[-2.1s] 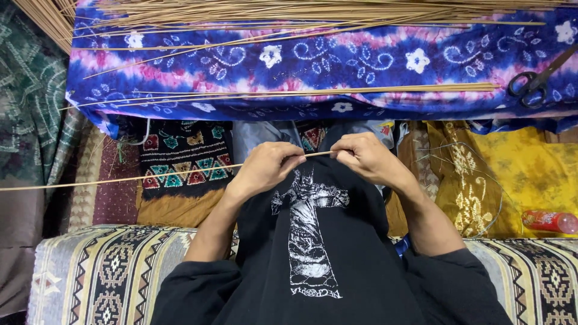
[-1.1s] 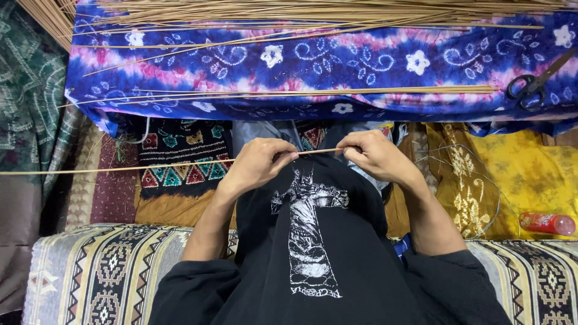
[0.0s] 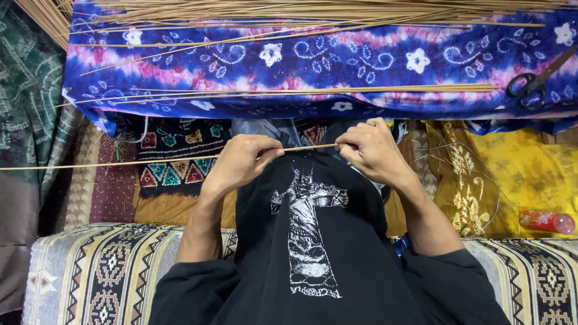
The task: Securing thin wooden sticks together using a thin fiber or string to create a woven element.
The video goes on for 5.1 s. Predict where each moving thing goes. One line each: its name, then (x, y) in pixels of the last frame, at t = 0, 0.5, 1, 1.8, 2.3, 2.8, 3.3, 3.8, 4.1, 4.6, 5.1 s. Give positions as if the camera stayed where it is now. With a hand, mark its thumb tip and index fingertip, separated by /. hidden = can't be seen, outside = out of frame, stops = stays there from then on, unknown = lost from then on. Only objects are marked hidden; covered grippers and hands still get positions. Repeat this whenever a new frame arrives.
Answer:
left hand: (281, 152)/(285, 150) (279, 151)/(284, 149) (289, 153)/(292, 153) (288, 154)/(292, 153) (300, 159)/(305, 157) (275, 147)/(280, 147) (299, 157)/(303, 156) (273, 148)/(277, 148) (286, 153)/(291, 152) (271, 149)/(276, 147) (281, 150)/(286, 150)
right hand: (340, 148)/(339, 151) (336, 148)/(336, 151) (326, 155)/(327, 156) (324, 155)/(325, 157) (315, 159)/(320, 164) (335, 147)/(331, 147) (316, 159)/(317, 160) (336, 148)/(333, 150) (325, 154)/(327, 156) (338, 149)/(335, 151) (335, 150)/(328, 150)

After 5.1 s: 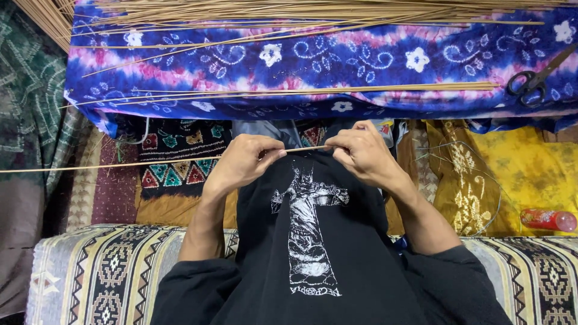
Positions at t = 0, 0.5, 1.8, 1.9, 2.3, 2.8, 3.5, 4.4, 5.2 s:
right hand: (336, 150)/(328, 150) (329, 155)/(324, 155) (333, 155)/(324, 154) (337, 153)/(327, 151) (332, 152)/(326, 151) (351, 133)/(336, 134) (331, 142)/(328, 143) (330, 149)/(327, 150) (331, 151)/(330, 156)

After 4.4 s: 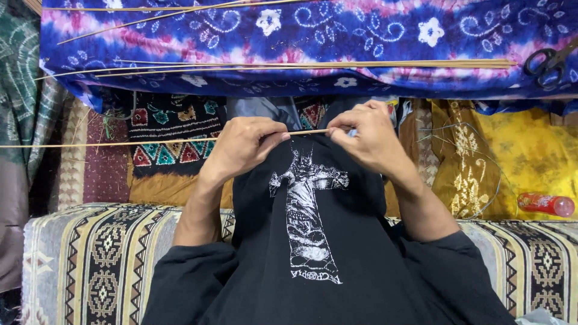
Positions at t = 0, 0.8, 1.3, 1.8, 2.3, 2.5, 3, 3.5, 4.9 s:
long thin wooden stick: (172, 141) (161, 138) stops
left hand: (284, 133)/(288, 133) (285, 136)/(288, 136) (291, 139)/(293, 139) (292, 137)/(293, 138) (266, 129)/(269, 131) (275, 133)/(278, 133) (275, 132)/(279, 133) (275, 138)/(279, 136) (269, 134)/(274, 134)
right hand: (333, 132)/(329, 132) (334, 134)/(332, 139) (329, 139)/(328, 143) (333, 137)/(329, 141) (346, 134)/(338, 135) (337, 138)/(334, 137) (344, 137)/(342, 136) (338, 142)/(336, 142) (336, 138)/(334, 137)

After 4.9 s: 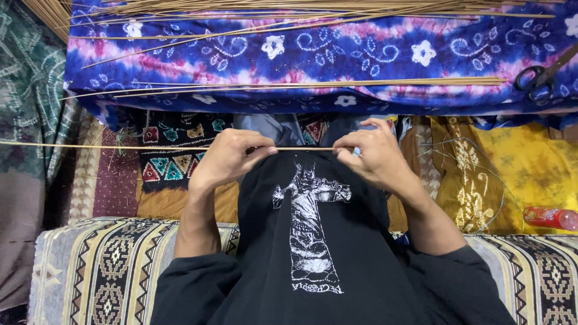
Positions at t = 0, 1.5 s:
right hand: (337, 152)/(335, 151) (324, 157)/(323, 158)

